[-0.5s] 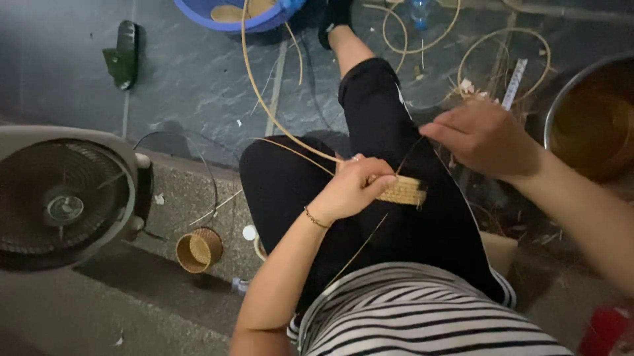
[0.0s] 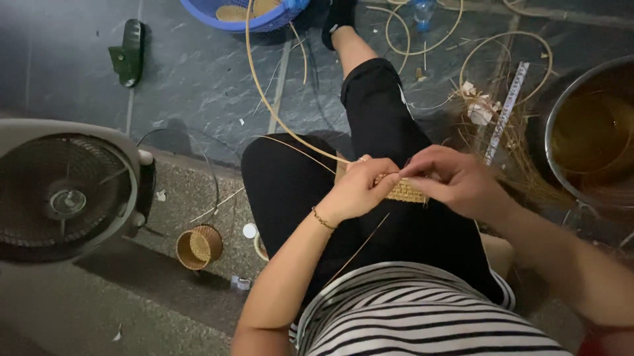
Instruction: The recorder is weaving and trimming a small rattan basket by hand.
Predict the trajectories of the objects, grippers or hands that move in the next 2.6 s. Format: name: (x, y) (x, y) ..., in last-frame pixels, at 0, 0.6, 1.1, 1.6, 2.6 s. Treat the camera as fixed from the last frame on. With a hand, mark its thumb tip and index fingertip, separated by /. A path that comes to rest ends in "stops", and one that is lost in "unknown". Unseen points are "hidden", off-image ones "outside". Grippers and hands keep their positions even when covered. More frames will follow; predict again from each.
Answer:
partly woven rattan basket with trailing strands: (399, 189) (395, 189) (397, 190) (403, 198) (380, 180)
left hand: (397, 177)/(397, 180) (399, 177)/(401, 174) (404, 175)/(408, 171) (398, 187)/(405, 184) (384, 175)/(381, 172)
right hand: (414, 182)/(404, 176) (409, 188)/(404, 176) (411, 192)/(409, 179) (416, 181)/(414, 165) (406, 161)/(410, 157)

